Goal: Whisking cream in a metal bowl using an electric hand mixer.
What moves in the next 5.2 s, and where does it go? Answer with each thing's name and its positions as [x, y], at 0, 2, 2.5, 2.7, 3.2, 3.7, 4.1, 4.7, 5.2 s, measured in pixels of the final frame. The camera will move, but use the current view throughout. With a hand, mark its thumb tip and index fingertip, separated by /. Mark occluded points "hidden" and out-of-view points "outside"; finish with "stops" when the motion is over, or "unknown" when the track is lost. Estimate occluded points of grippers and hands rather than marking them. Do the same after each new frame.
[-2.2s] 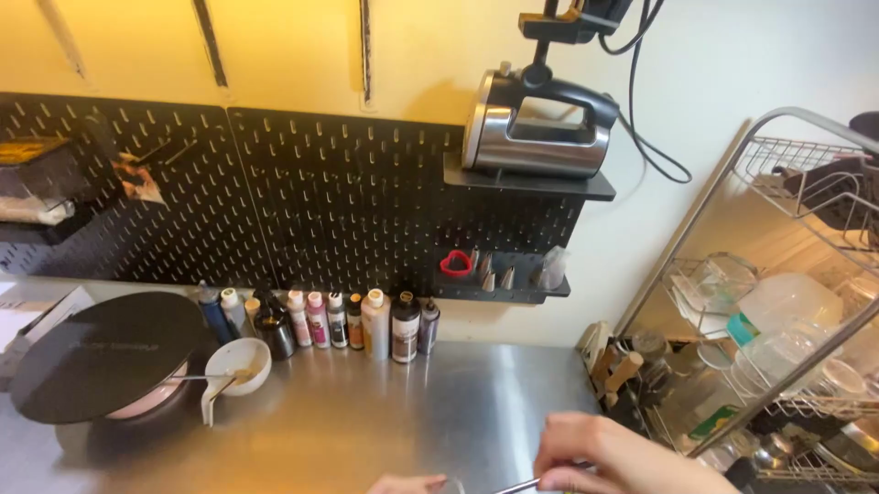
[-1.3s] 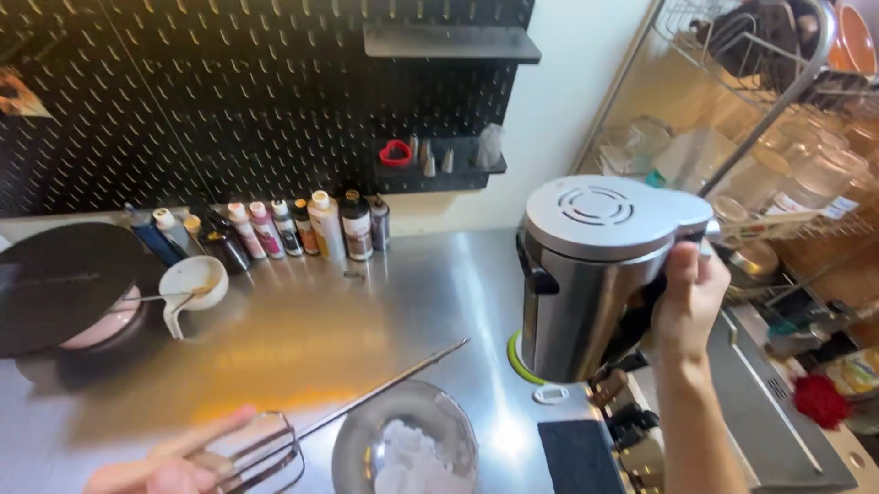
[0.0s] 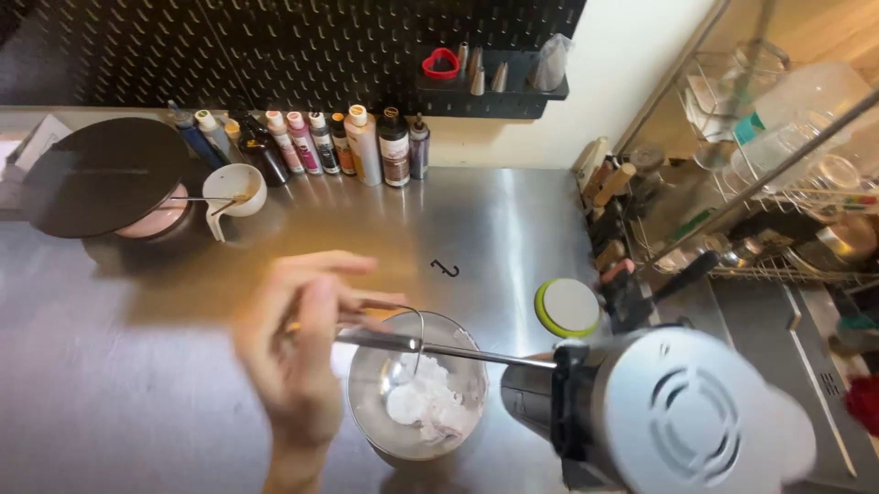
black and silver electric hand mixer: [646, 409] hidden hidden hidden [580, 293] [494, 377] [464, 365] [465, 350] [494, 355]
metal beater attachment: [419, 344] hidden hidden hidden [457, 262] [413, 385] [400, 374] [380, 353] [403, 336]
metal mixing bowl with cream: [418, 386] [418, 386] [418, 386] [418, 386] [418, 386] [421, 377] [441, 354] [443, 345] [428, 321]
small black pegboard hook: [445, 269] outside outside outside hidden hidden hidden hidden hidden
left hand: [341, 304]/[356, 322] outside outside outside [228, 54]/[230, 40] [399, 433]/[400, 414] [413, 405]/[389, 375] [401, 394]/[419, 383] [363, 376]/[383, 350]

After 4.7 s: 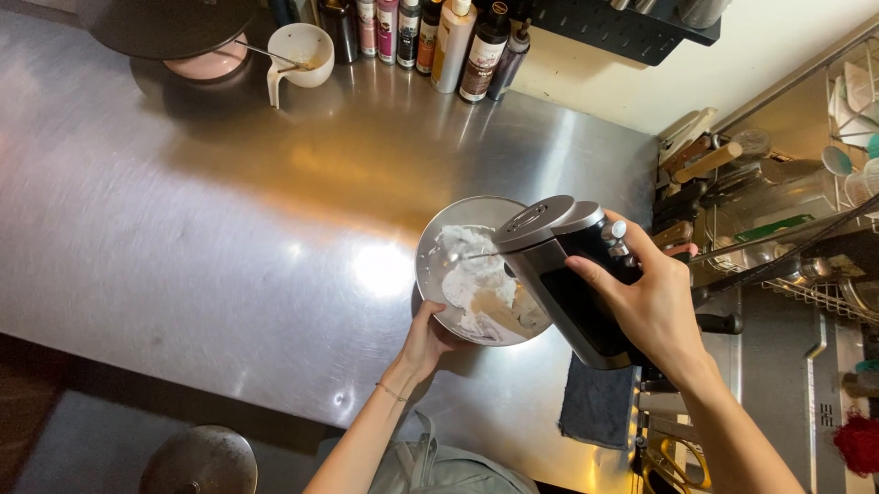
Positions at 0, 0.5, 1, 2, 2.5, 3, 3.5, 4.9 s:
black and silver electric hand mixer: [574, 279] [618, 291] [598, 325] [608, 341] [622, 287] [621, 292] [611, 320] [600, 346]
metal beater attachment: [467, 257] [504, 245] [460, 279] [471, 284] [501, 215] [495, 220] [498, 274] [466, 282]
metal mixing bowl with cream: [483, 270] [482, 242] [483, 245] [478, 235] [473, 233] [479, 242] [487, 255] [489, 253]
left hand: [446, 306]/[458, 300] [421, 277]/[437, 258] [432, 282]/[413, 225] [432, 267]/[410, 211] [414, 264]/[400, 220] [432, 273]/[405, 223] [431, 283]/[413, 235] [425, 274]/[419, 229]
right hand: [577, 260]/[605, 212] [625, 298]/[655, 237] [635, 319]/[668, 259] [635, 354]/[671, 279] [641, 299]/[689, 239] [636, 316]/[681, 262] [615, 355]/[651, 280] [631, 347]/[662, 289]

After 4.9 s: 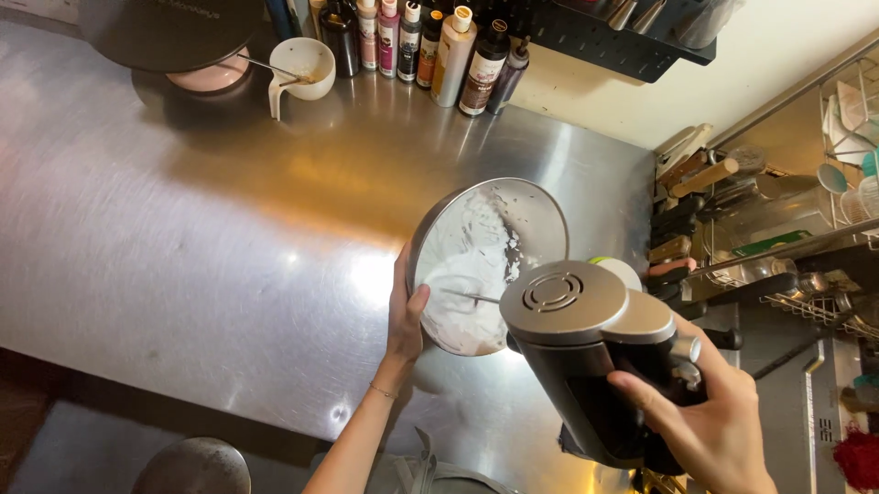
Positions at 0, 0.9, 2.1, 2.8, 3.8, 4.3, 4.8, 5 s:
black and silver electric hand mixer: [599, 360] [601, 359] [592, 353] [623, 316] [604, 330] [592, 344] [595, 315] [605, 323]
metal beater attachment: [464, 295] [461, 292] [475, 281] [518, 236] [499, 250] [478, 268] [488, 232] [485, 252]
metal mixing bowl with cream: [488, 266] [477, 245] [466, 247] [478, 252] [483, 254] [478, 251] [470, 238] [478, 242]
left hand: [424, 287]/[417, 241] [431, 278]/[402, 218] [408, 277]/[394, 229] [407, 276]/[404, 235] [420, 277]/[416, 231] [417, 273]/[401, 229] [413, 267]/[398, 221] [413, 267]/[399, 220]
right hand: [629, 361]/[659, 303] [622, 376]/[651, 310] [611, 358]/[651, 302] [615, 340]/[662, 288] [620, 341]/[674, 292] [600, 353]/[638, 293] [613, 326]/[662, 276] [608, 335]/[643, 280]

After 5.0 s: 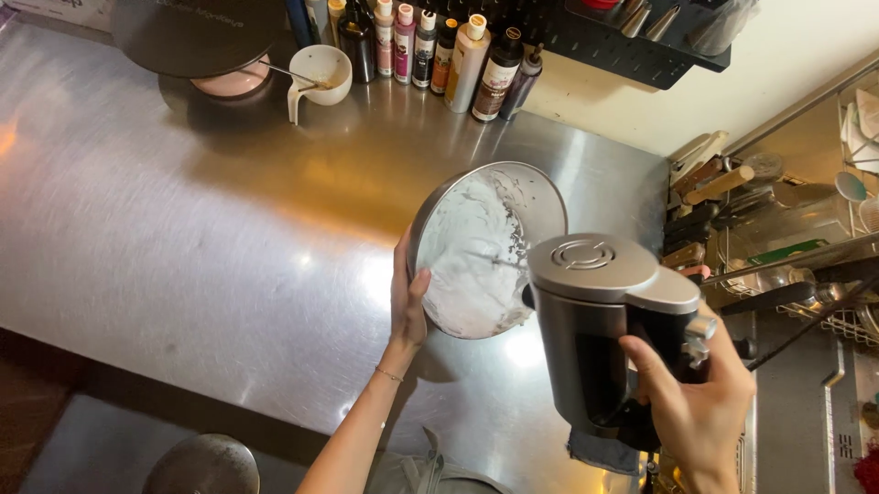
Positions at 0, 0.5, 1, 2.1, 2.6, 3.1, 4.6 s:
black and silver electric hand mixer: [613, 332] [605, 377] [617, 367] [625, 353] [605, 350] [603, 325] [604, 383]
metal beater attachment: [494, 259] [488, 305] [491, 301] [512, 282] [482, 280] [492, 244] [492, 313]
metal mixing bowl with cream: [488, 250] [485, 257] [502, 264] [484, 251] [484, 250] [488, 260] [491, 272]
left hand: [424, 272]/[411, 227] [425, 272]/[417, 225] [450, 292]/[431, 225] [436, 282]/[411, 220] [425, 277]/[407, 230] [424, 281]/[417, 240] [427, 277]/[423, 240]
right hand: [615, 344]/[651, 290] [625, 392]/[664, 323] [646, 366]/[672, 315] [641, 362]/[667, 309] [625, 362]/[653, 305] [607, 353]/[655, 294] [627, 393]/[663, 332]

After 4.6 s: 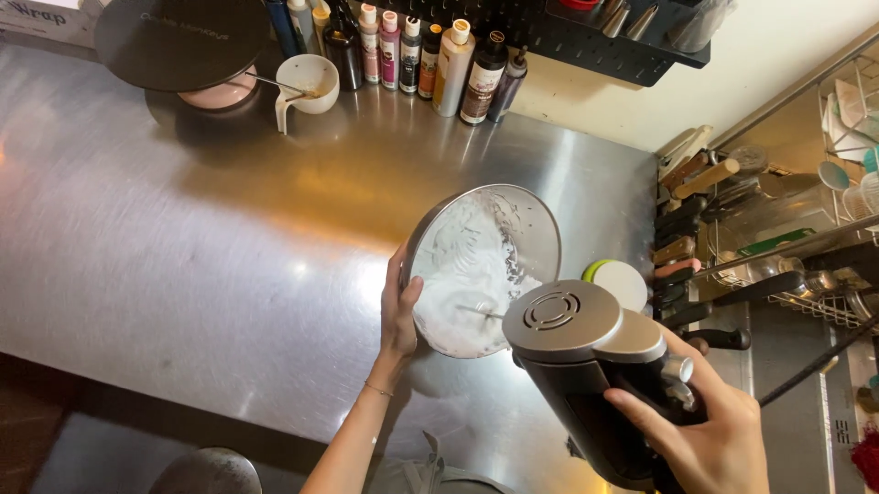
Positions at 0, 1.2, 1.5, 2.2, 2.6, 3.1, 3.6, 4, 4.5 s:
black and silver electric hand mixer: [596, 376] [599, 342] [606, 341] [615, 327] [608, 319] [584, 346] [599, 321] [590, 339] [586, 361]
metal beater attachment: [482, 312] [488, 277] [495, 270] [506, 249] [484, 242] [475, 270] [472, 245] [479, 266] [472, 292]
metal mixing bowl with cream: [481, 270] [473, 253] [474, 251] [484, 257] [479, 246] [463, 241] [477, 246] [471, 251] [472, 253]
left hand: [417, 279]/[412, 241] [408, 272]/[402, 232] [409, 273]/[402, 232] [420, 271]/[411, 230] [411, 269]/[402, 226] [402, 270]/[390, 225] [416, 272]/[401, 226] [413, 273]/[395, 226] [416, 273]/[404, 226]
right hand: [619, 386]/[652, 323] [624, 344]/[662, 291] [632, 341]/[673, 286] [613, 350]/[659, 292] [609, 349]/[648, 298] [602, 346]/[648, 292] [606, 342]/[642, 293] [596, 350]/[631, 293] [609, 368]/[639, 312]

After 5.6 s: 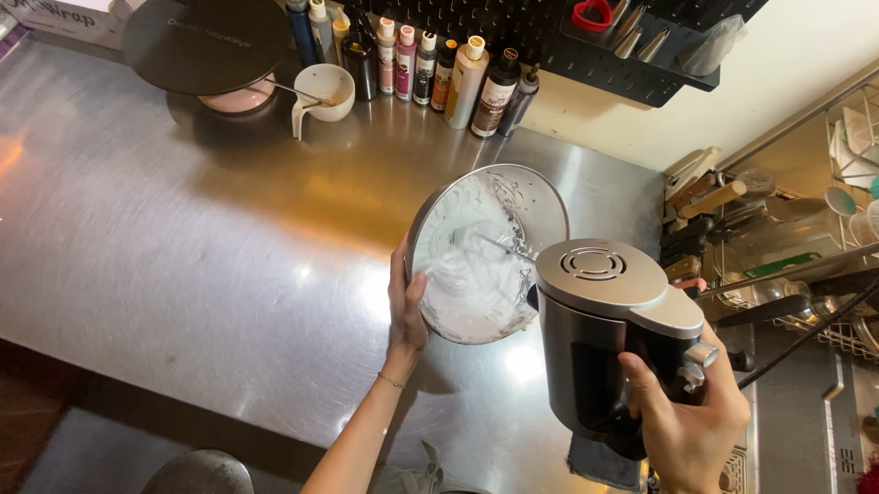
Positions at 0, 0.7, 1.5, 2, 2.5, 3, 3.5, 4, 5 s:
black and silver electric hand mixer: [615, 340] [631, 332] [620, 358] [605, 364] [627, 351] [608, 379] [606, 372] [648, 344] [630, 329]
metal beater attachment: [505, 247] [522, 235] [497, 275] [490, 281] [528, 261] [508, 304] [480, 292] [540, 258] [523, 236]
metal mixing bowl with cream: [488, 254] [494, 258] [499, 256] [499, 259] [494, 260] [487, 257] [500, 260] stops
left hand: [423, 274]/[415, 233] [432, 277]/[421, 233] [429, 271]/[425, 228] [433, 274]/[427, 227] [431, 277]/[420, 231] [422, 271]/[418, 226] [444, 284]/[426, 225] [456, 296]/[436, 224] [437, 277]/[439, 243]
right hand: [625, 353]/[672, 309] [639, 345]/[694, 299] [657, 365]/[701, 325] [628, 374]/[672, 325] [622, 366]/[668, 315] [615, 405]/[655, 336] [637, 390]/[667, 333] [663, 345]/[710, 295] [641, 350]/[700, 295]

